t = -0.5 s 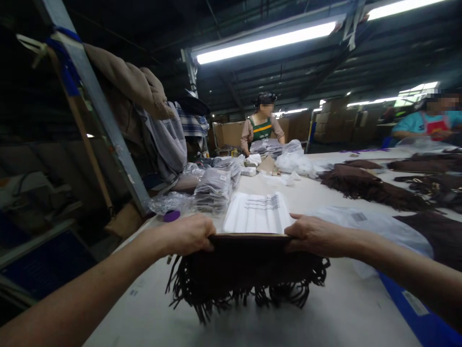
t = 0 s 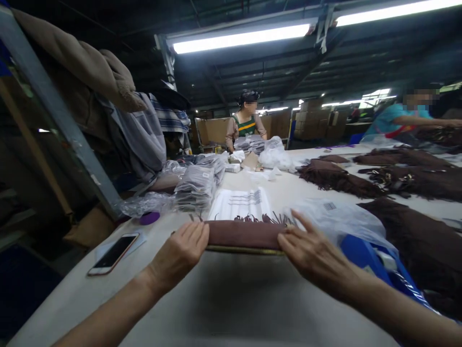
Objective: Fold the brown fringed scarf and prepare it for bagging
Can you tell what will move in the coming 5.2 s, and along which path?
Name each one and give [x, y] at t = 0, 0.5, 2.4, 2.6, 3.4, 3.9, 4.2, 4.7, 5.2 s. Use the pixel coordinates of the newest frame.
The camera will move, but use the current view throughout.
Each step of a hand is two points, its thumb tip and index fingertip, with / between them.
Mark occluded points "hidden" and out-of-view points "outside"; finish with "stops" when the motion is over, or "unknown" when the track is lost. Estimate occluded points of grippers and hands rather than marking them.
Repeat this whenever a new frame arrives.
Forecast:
brown fringed fabric pouch: [244, 235] [237, 289] hidden [241, 278] [243, 287] [237, 295] [232, 298] [232, 304] [232, 304]
left hand: [199, 241]/[211, 231] [240, 331]/[252, 312] unknown
right hand: [290, 245]/[282, 252] [281, 324]/[274, 324] unknown

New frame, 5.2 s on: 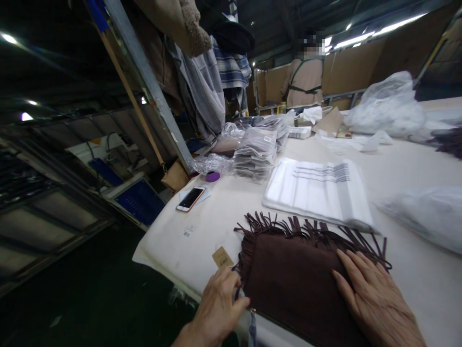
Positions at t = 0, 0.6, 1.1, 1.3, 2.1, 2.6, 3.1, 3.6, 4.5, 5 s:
left hand: [241, 296]/[240, 293] [225, 251]/[232, 244] [204, 281]/[211, 284] [234, 290]/[237, 295] [245, 288]/[239, 299] [247, 285]/[251, 277] [243, 258]/[247, 248] [282, 271]/[280, 242] [333, 304]/[333, 280] [282, 275]/[295, 253]
right hand: [339, 280]/[336, 254] [339, 278]/[335, 255] [347, 284]/[335, 262] [348, 285]/[335, 265] [337, 279]/[336, 254] [345, 284]/[334, 261] [343, 285]/[331, 264] [338, 277]/[338, 254] stops

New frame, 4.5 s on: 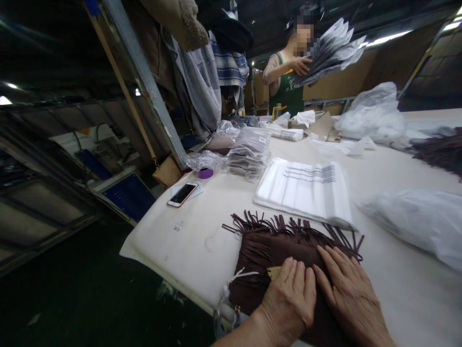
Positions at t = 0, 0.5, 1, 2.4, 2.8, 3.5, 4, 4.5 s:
brown fringed fabric pouch: [289, 280] [289, 282] [289, 282] [289, 282] [290, 285] [289, 287] [300, 270] [298, 237]
left hand: [309, 292]/[312, 270] [264, 264]/[277, 244] [202, 261]/[195, 256] [222, 238]/[217, 243] [240, 246]/[237, 253] [257, 228]/[266, 250] [259, 231]/[262, 234] [264, 219]/[274, 232]
right hand: [318, 269]/[318, 248] [317, 268]/[319, 248] [317, 268]/[319, 248] [318, 268]/[319, 248] [318, 267]/[319, 248] [315, 267]/[316, 249] [363, 249]/[357, 261] [332, 226]/[317, 232]

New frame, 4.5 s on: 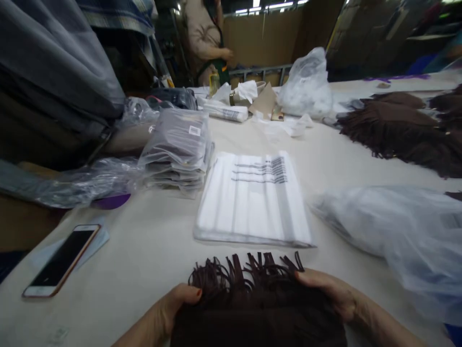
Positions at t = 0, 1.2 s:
brown fringed fabric pouch: [256, 316] outside
left hand: [203, 298]/[223, 304] outside
right hand: [295, 279]/[279, 291] outside

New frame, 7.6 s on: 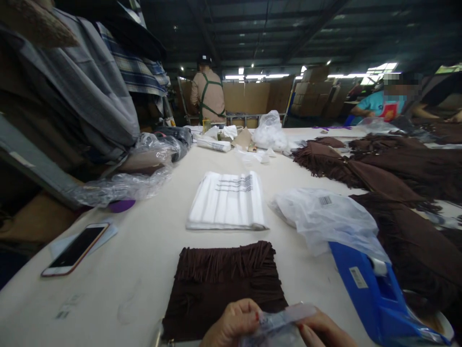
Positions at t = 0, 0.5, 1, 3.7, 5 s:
small clear plastic packet: [278, 328] [271, 335] [243, 335] [218, 272] hidden
left hand: [257, 313]/[261, 327] [254, 332]/[241, 323] [220, 332]/[211, 330] [173, 318]/[175, 317] unknown

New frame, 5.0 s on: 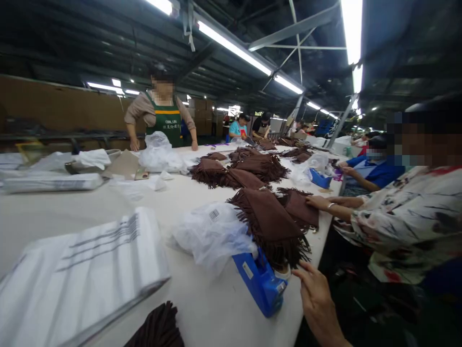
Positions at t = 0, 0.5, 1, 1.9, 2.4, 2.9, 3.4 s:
translucent white printed packaging bag: [83, 275] [83, 275] [83, 275] [60, 284] [53, 280] [49, 290] [35, 298]
right hand: [303, 288]/[290, 273] [290, 285]/[284, 280] [154, 308]/[162, 316] [113, 306]/[119, 289] [133, 280]/[124, 293] [164, 264]/[153, 270] [152, 263]/[162, 260]

